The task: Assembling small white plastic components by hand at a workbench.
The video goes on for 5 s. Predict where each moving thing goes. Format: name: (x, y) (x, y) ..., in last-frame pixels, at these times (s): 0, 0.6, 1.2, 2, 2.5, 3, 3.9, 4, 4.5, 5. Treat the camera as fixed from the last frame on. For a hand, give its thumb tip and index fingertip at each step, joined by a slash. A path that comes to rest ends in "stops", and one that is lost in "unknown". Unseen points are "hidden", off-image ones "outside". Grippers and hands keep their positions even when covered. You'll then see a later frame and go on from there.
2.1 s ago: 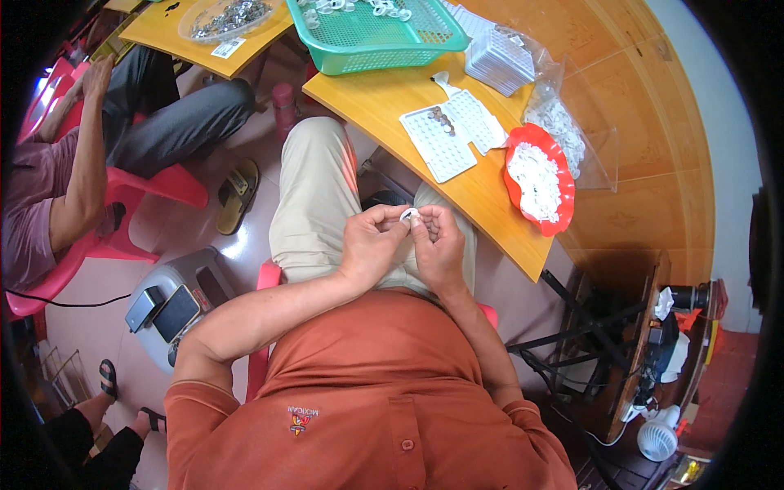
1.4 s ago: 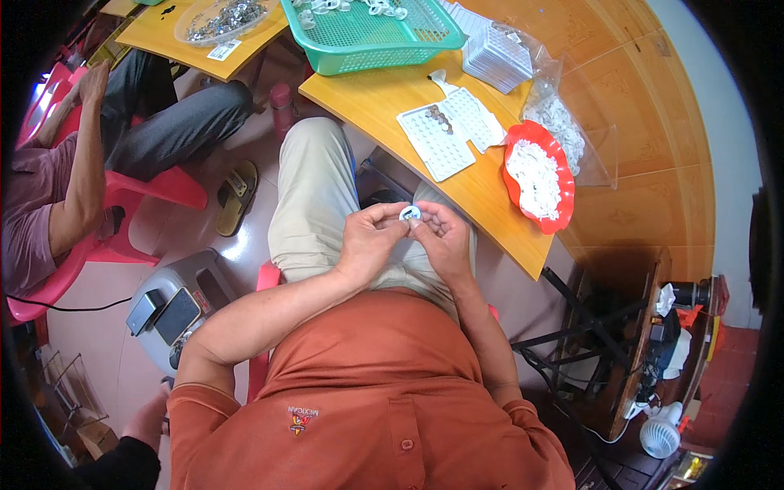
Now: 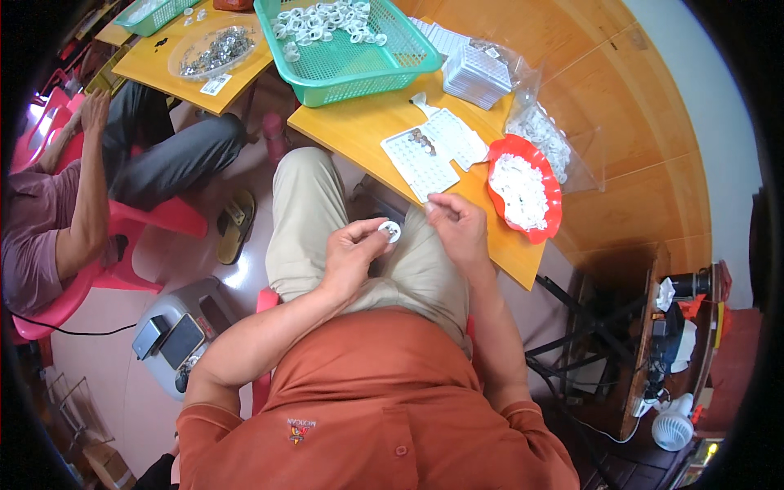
round white plastic housing: (390, 232) (387, 229) (386, 233) (394, 234) (394, 230) (378, 226) (328, 222) (288, 224) (158, 229) (197, 225)
left hand: (385, 232)/(390, 223) (384, 230)/(386, 220) (384, 234)/(385, 224) (393, 236)/(395, 230) (394, 232)/(396, 226) (376, 227)/(377, 218) (326, 226)/(327, 213) (285, 229)/(285, 213) (155, 237)/(154, 219) (192, 230)/(192, 210)
right hand: (429, 208)/(431, 200) (434, 157)/(435, 148) (511, 171)/(513, 162) (513, 192)/(514, 190) (509, 182)/(513, 183) (505, 181)/(506, 181) (521, 172)/(528, 169) (517, 166)/(522, 165) (500, 188)/(498, 183) (408, 239)/(405, 231)

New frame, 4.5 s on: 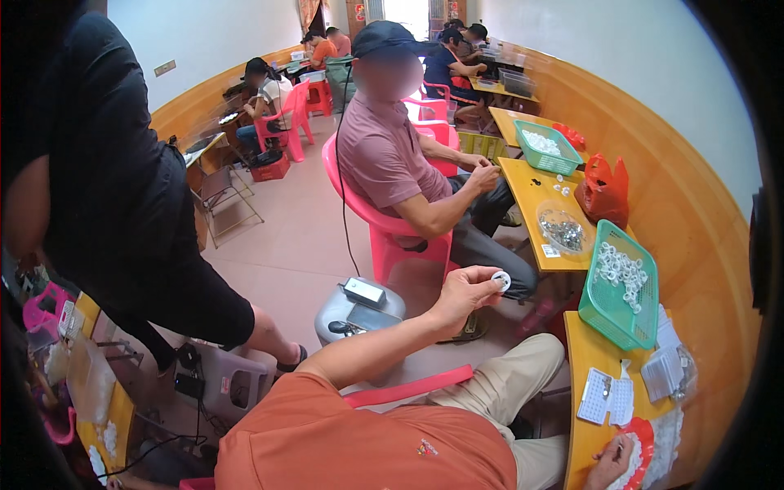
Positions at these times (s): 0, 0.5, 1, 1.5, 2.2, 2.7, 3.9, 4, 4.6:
round white plastic housing: (501, 281) (512, 302) (524, 337) (523, 355) (519, 371) (493, 336) (481, 360) (483, 363) (487, 368)
small white plastic cover: hidden (553, 422) hidden hidden (533, 424) hidden hidden (517, 423) (519, 421)
left hand: (499, 281)/(502, 275) (511, 301)/(514, 294) (522, 336)/(526, 331) (523, 353)/(526, 350) (519, 372)/(522, 370) (494, 335)/(496, 331) (482, 360)/(485, 355) (484, 364)/(487, 359) (486, 368)/(490, 362)
right hand: (617, 439)/(619, 435) (554, 422)/(557, 417) (540, 420)/(541, 416) (545, 417)/(542, 414) (536, 425)/(535, 424) (534, 423)/(535, 422) (520, 424)/(520, 420) stops

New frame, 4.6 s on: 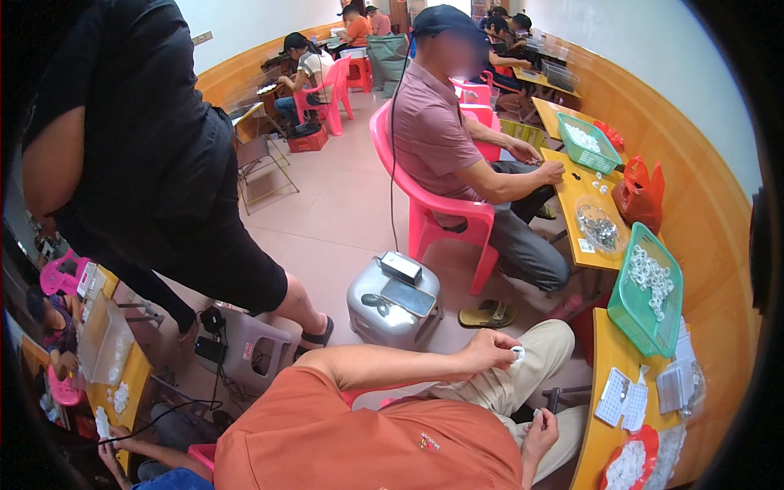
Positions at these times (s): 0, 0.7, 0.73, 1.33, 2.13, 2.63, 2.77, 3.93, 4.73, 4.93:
round white plastic housing: (518, 354) (520, 362) (521, 361) (521, 354) (519, 369) (528, 374) (527, 377) (526, 387) stops
small white plastic cover: (538, 413) (534, 410) (534, 409) (531, 411) (528, 412) (545, 390) (541, 387) (528, 389) stops
left hand: (518, 354)/(521, 348) (520, 361)/(524, 354) (520, 361)/(525, 354) (521, 354)/(525, 348) (516, 370)/(524, 364) (527, 372)/(530, 367) (525, 376)/(529, 372) (520, 390)/(527, 382) stops
right hand: (540, 413)/(541, 409) (536, 412)/(536, 409) (536, 412)/(536, 409) (532, 413)/(532, 410) (530, 413)/(530, 409) (550, 392)/(549, 390) (545, 390)/(545, 387) (533, 388)/(531, 388) stops

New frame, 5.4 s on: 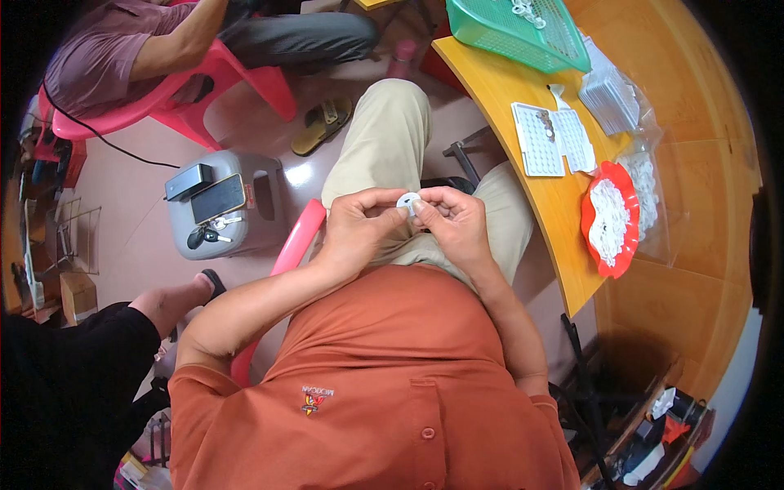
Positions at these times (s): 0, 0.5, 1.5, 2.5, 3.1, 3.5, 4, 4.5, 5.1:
round white plastic housing: (409, 205) (421, 204) (675, 180) hidden hidden hidden hidden hidden hidden
small white plastic cover: (410, 203) (422, 205) (675, 180) hidden hidden hidden hidden hidden hidden
round white plastic housing: hidden hidden hidden hidden hidden hidden (520, 17) (525, 16) (507, 123)
left hand: (406, 211)/(408, 197) (418, 210)/(420, 197) (440, 199)/(445, 193) (437, 201)/(443, 197) (444, 201)/(447, 198) (445, 208)/(450, 204) (446, 206)/(452, 199) (446, 202)/(451, 196) (441, 174)/(442, 168)
right hand: (417, 203)/(414, 199) (433, 206)/(430, 198) (678, 188)/(678, 187) (560, 139)/(563, 132) (563, 96)/(564, 94) (544, 29)/(544, 27) (532, 25)/(524, 19) (528, 19)/(529, 18) (508, 141)/(516, 128)

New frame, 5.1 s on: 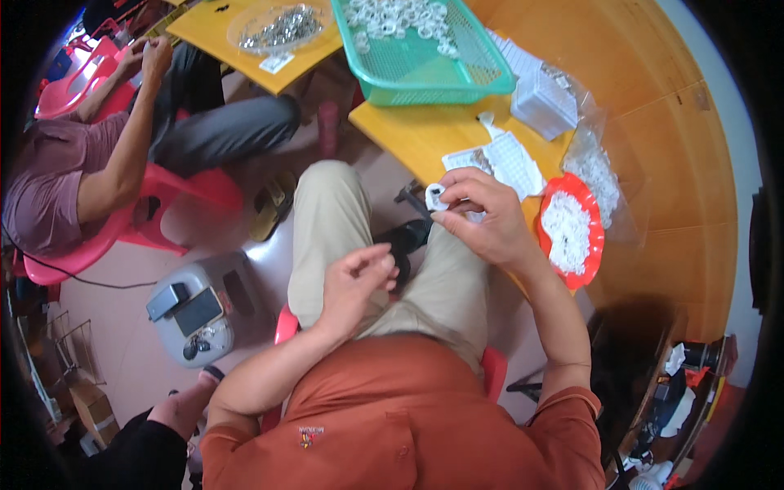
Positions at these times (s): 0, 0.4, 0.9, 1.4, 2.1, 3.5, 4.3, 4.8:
round white plastic housing: (436, 197) (405, 264) (406, 269) (404, 276) (404, 280) (404, 286) stops
left hand: (387, 260)/(388, 249) (389, 266)/(394, 249) (391, 272)/(397, 257) (396, 278)/(402, 268) (398, 284)/(403, 270) (400, 289)/(403, 277) stops
right hand: (441, 215)/(447, 200) (414, 279)/(414, 251) (414, 286)/(412, 256) (413, 293)/(409, 268) (561, 233)/(565, 222) (550, 232)/(548, 233) (556, 232)/(554, 233) (552, 223)/(555, 209)

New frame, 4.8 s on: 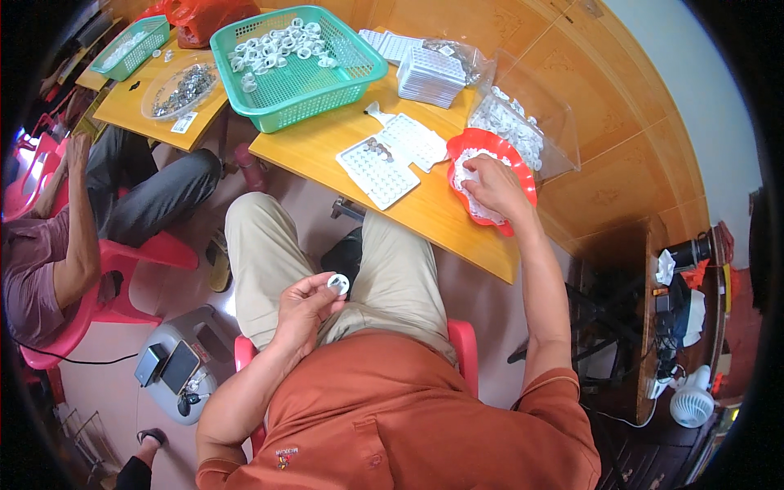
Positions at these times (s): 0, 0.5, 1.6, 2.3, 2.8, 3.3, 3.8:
small silver button battery: hidden hidden hidden hidden (356, 262) (340, 278) (339, 274)
right hand: (469, 180)/(469, 166) (412, 163)/(409, 155) (390, 168)/(394, 165) (389, 179)/(387, 171) (361, 265)/(353, 255) (346, 281)/(348, 274) (344, 279)/(344, 273)

